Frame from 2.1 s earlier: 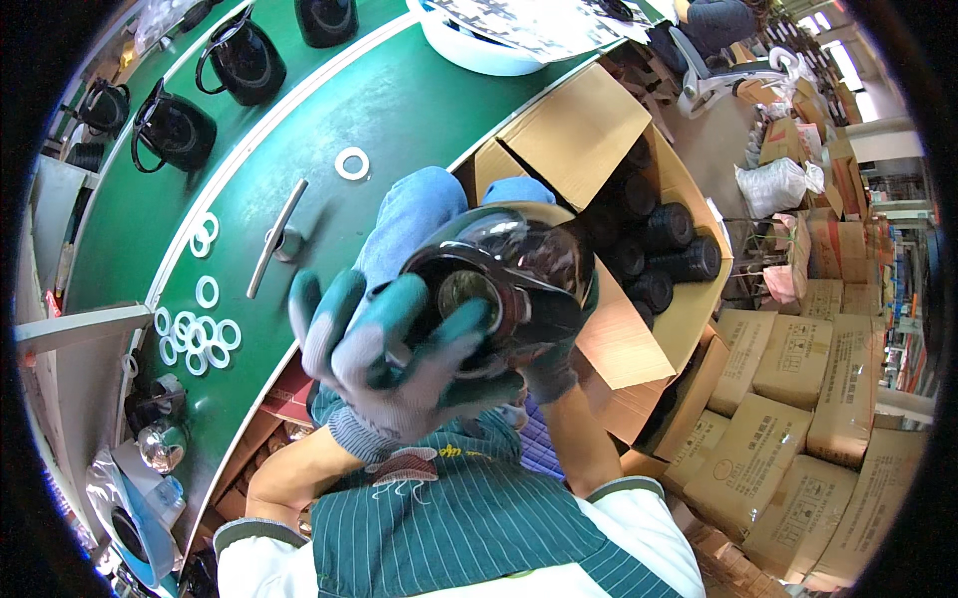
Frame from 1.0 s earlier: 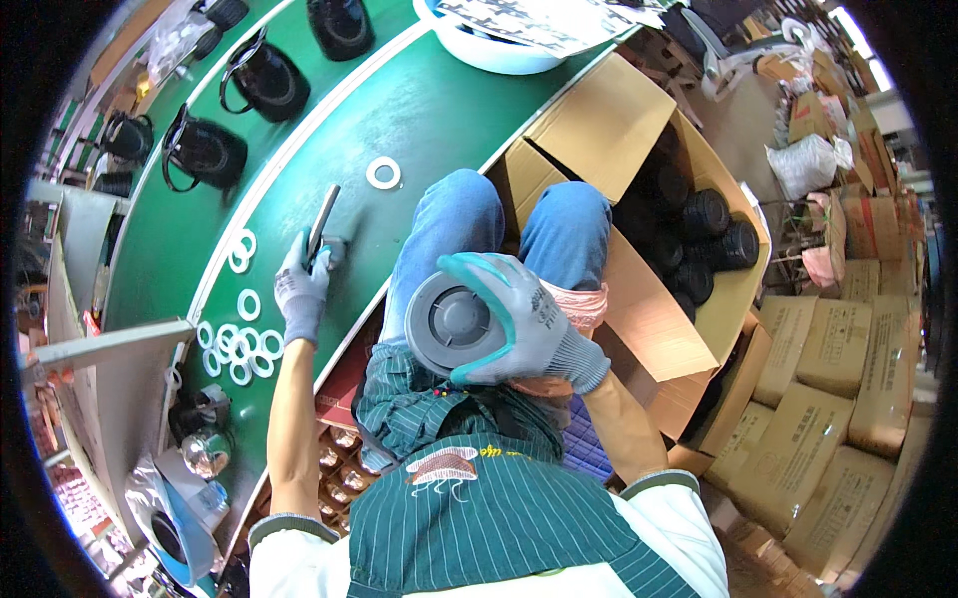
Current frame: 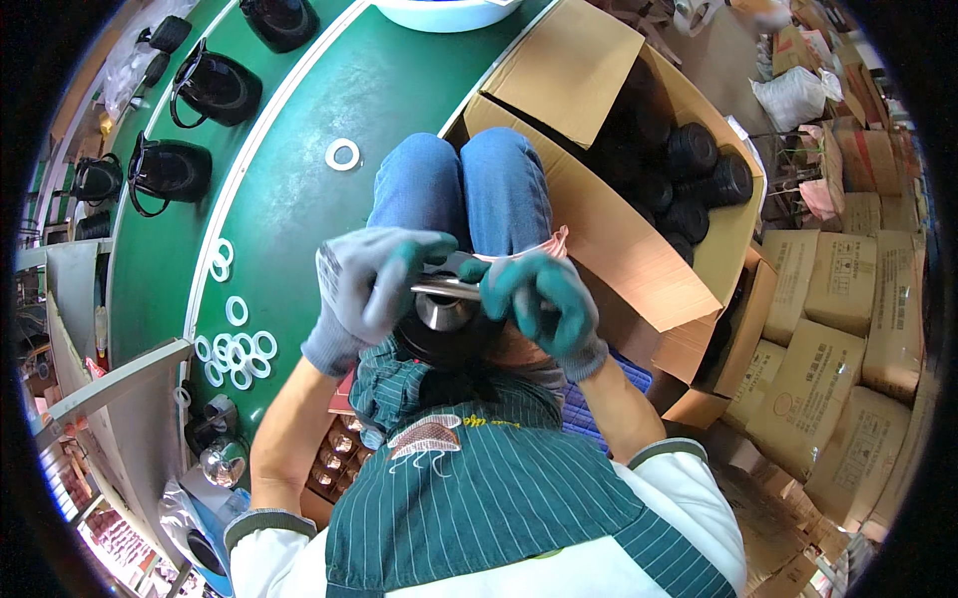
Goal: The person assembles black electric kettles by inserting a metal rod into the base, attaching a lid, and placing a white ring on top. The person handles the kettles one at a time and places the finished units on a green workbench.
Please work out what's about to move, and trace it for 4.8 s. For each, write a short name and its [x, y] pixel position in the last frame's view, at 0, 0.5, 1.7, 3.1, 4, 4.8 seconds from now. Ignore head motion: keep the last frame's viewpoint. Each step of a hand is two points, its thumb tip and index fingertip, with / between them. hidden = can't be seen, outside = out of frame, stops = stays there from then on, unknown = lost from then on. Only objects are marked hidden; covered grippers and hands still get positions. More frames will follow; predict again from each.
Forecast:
black kettle with base: [446, 321] [435, 283] [365, 276] hidden hidden hidden
metal T-handle wrench: [445, 293] [441, 264] [280, 257] stops
blue plastic crate: [599, 407] [599, 407] [599, 407] [599, 407] [581, 419] [579, 421]
left hand: [414, 252]/[439, 247] [496, 198]/[521, 166] [322, 390]/[263, 325] [121, 238]/[115, 227] [468, 223]/[500, 201] [642, 329]/[663, 306]
right hand: [529, 291]/[499, 296] [397, 421]/[400, 384] [452, 196]/[436, 169] [650, 347]/[638, 326] [520, 419]/[518, 419] [530, 401]/[525, 402]

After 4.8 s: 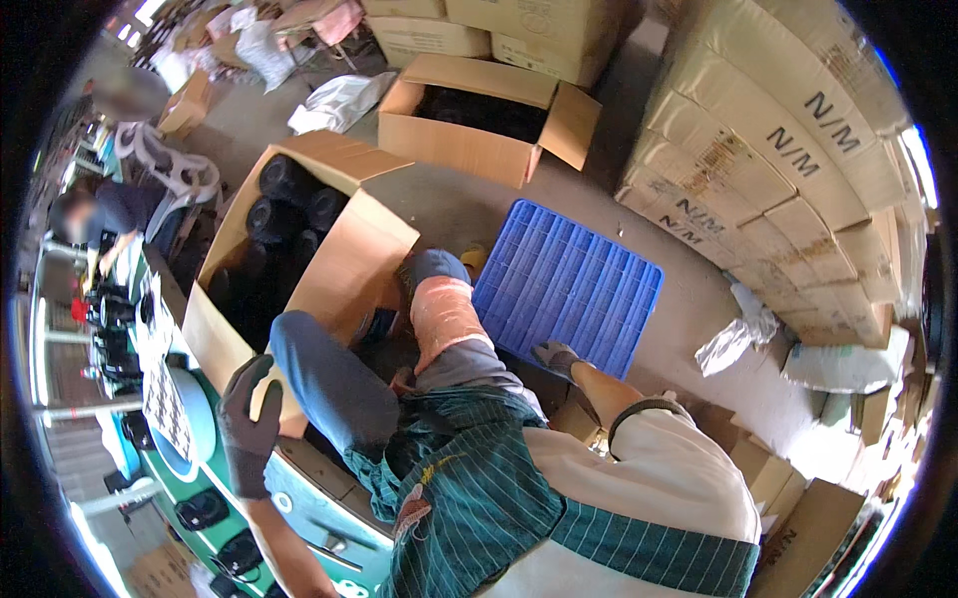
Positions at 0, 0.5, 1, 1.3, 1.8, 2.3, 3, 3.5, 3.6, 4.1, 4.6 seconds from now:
blue plastic crate: [566, 292] [571, 291] [566, 291] [566, 291] [576, 301] [579, 279] [540, 233] [547, 166] [536, 147] [538, 116] [456, 87]
left hand: [272, 388]/[265, 361] [280, 371]/[297, 367] [325, 327]/[331, 319] [392, 295]/[397, 285] [458, 231]/[447, 242] [547, 234]/[544, 224] [574, 167]/[564, 162] [462, 96]/[453, 99] [450, 71]/[441, 79] [379, 47]/[372, 48] [286, 105]/[283, 109]
right hand: [530, 350]/[541, 348] [546, 336]/[553, 341] [523, 354]/[531, 359] [532, 368]/[547, 373] [536, 359]/[531, 369] [533, 362]/[517, 358] [600, 370]/[593, 368] [665, 322]/[657, 327] [693, 294]/[687, 300] [734, 167]/[723, 165] [606, 9]/[600, 14]

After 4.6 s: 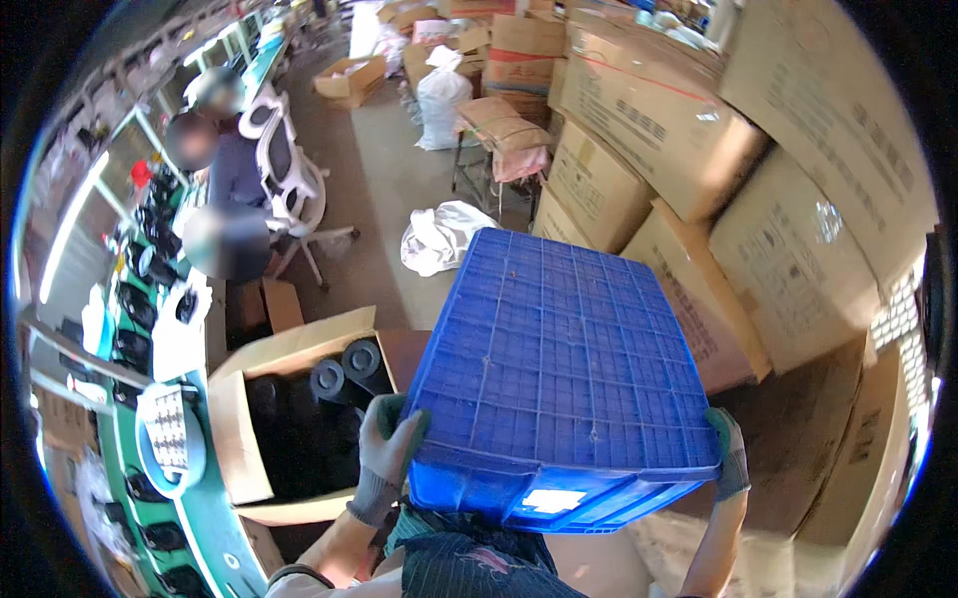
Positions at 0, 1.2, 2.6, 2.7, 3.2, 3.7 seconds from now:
blue plastic crate: [561, 374] [468, 265] [389, 149] [389, 149] [389, 149] hidden
left hand: [419, 413]/[414, 401] [335, 254]/[333, 262] [381, 235]/[381, 247] [373, 267]/[375, 278] [436, 416]/[444, 421] [523, 431]/[532, 436]
right hand: [712, 420]/[705, 418] [548, 177]/[545, 183] [425, 226]/[432, 233] [424, 234]/[433, 239] [379, 393]/[391, 402] [394, 403]/[399, 403]

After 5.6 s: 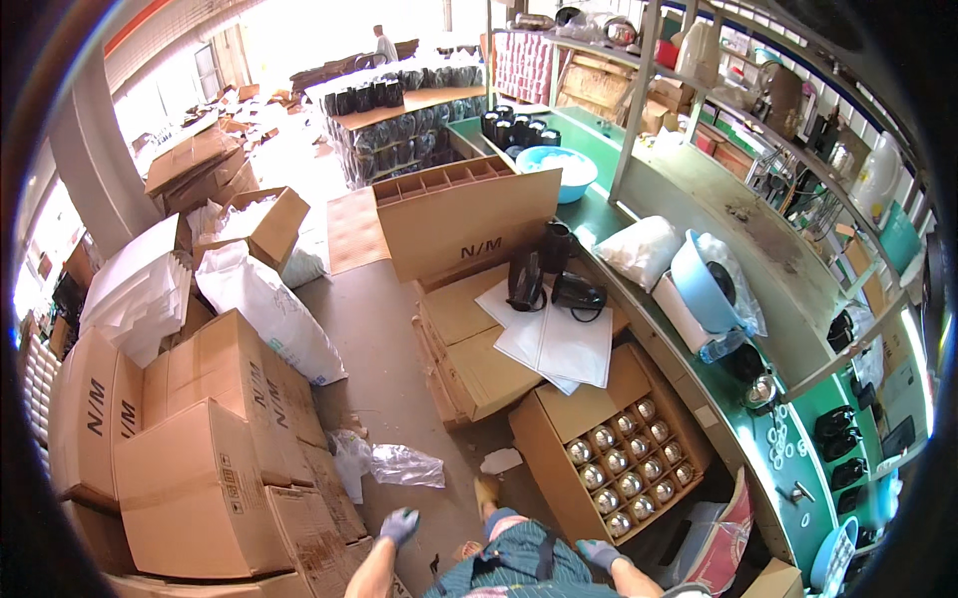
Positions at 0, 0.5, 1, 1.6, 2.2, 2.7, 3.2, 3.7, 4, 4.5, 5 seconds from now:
black kettle with silver liner: hidden hidden hidden hidden [519, 131] [519, 131] [519, 131] [519, 131] [518, 138] [526, 148] [522, 151]
left hand: [423, 513]/[418, 514] [370, 394]/[368, 393] [345, 267]/[344, 256] [354, 273]/[363, 276] [348, 203]/[351, 206] [398, 157]/[405, 161] [461, 117]/[468, 116] [512, 118]/[526, 116] [509, 120]/[524, 118] [519, 120]/[525, 124] [516, 122]/[521, 126]
right hand: [580, 543]/[581, 545] [513, 376]/[519, 380] [361, 280]/[370, 280] [370, 231]/[374, 239] [404, 237]/[396, 257] [391, 269]/[396, 281] [427, 179]/[423, 187] [516, 129]/[540, 123] [525, 135]/[548, 132] [538, 142]/[547, 140] [529, 145]/[538, 143]

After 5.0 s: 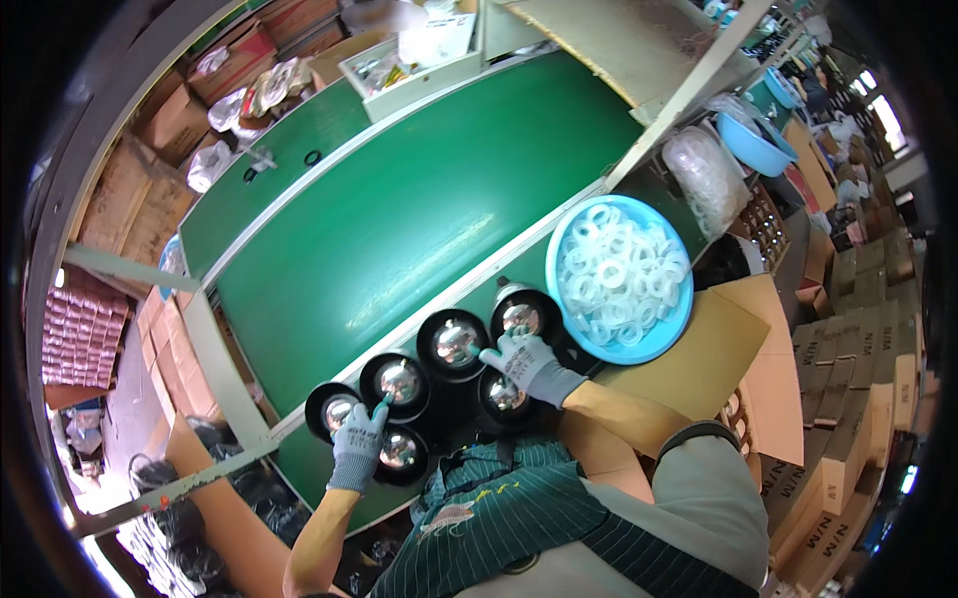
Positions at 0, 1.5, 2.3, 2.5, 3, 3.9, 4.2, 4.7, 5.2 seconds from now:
black kettle with silver liner: [334, 411] [384, 162] [400, 173] stops
black kettle with silver liner: [398, 453] [448, 190] [457, 188] stops
black kettle with silver liner: [395, 384] [441, 130] stops
black kettle with silver liner: [507, 393] [505, 166] [520, 164] stops
black kettle with silver liner: [455, 344] [489, 108] stops
black kettle with silver liner: [524, 318] [545, 116] stops
silver glass liner: [742, 452] [742, 452] [742, 452] [742, 452] [742, 452] [744, 451] [756, 461] [622, 467] outside
white silicone ring: hidden hidden hidden hidden hidden hidden [590, 280] [605, 483] outside
left hand: [373, 427]/[382, 410] [432, 177]/[423, 141] [440, 440]/[443, 428] [474, 438]/[482, 425] [574, 492]/[580, 481] [596, 292]/[592, 277] [599, 290]/[590, 279] [590, 513]/[591, 490] outside
right hand: [507, 378]/[489, 356] [514, 143]/[508, 118] [606, 421]/[643, 397] [617, 471]/[651, 451] [712, 467]/[723, 470] [738, 454]/[763, 446] [754, 481]/[767, 475] [653, 486]/[649, 456] outside/[489, 583]

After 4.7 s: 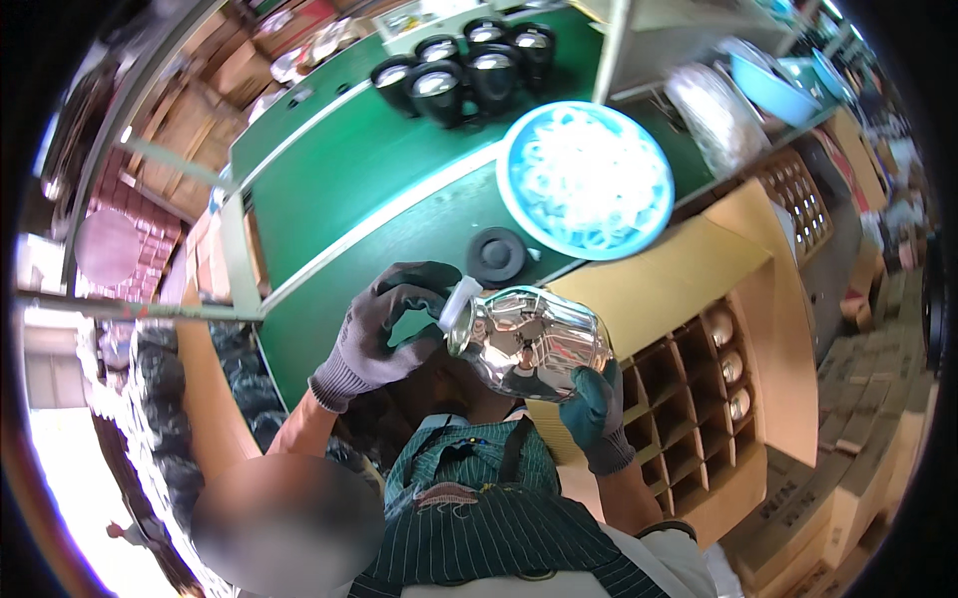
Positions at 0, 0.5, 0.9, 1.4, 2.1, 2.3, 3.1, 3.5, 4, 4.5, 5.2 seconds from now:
silver glass liner: [531, 342] [278, 422] [226, 446] [224, 389] [246, 402] [242, 434] [237, 453] [256, 391] hidden hidden hidden
white silicone ring: [460, 303] [240, 410] [209, 431] [200, 400] [210, 446] [216, 474] [232, 465] hidden hidden hidden hidden
white silicone ring: hidden hidden hidden hidden hidden hidden [233, 552] [151, 479] [157, 335] [221, 223] hidden
black kettle shell: hidden [257, 541] [257, 541] [257, 541] [257, 541] [257, 541] [256, 537] [192, 444] [265, 317] [304, 211] [398, 107]
left hand: [434, 339]/[439, 303] [243, 439]/[245, 424] [208, 451]/[214, 443] [195, 422]/[203, 414] [224, 464]/[217, 461] [229, 489]/[227, 487] [246, 551]/[229, 548] [178, 481]/[146, 461] [181, 364]/[156, 326] [230, 219]/[232, 200] [309, 316]/[314, 314]
right hand: [568, 379]/[571, 340] [290, 487]/[304, 379] [251, 490]/[214, 442] [234, 433]/[229, 350] [246, 400]/[249, 384] [240, 436]/[238, 403] [237, 430]/[235, 442] [254, 382]/[250, 385] [304, 308]/[304, 307] [325, 237]/[338, 217] [373, 165]/[382, 134]

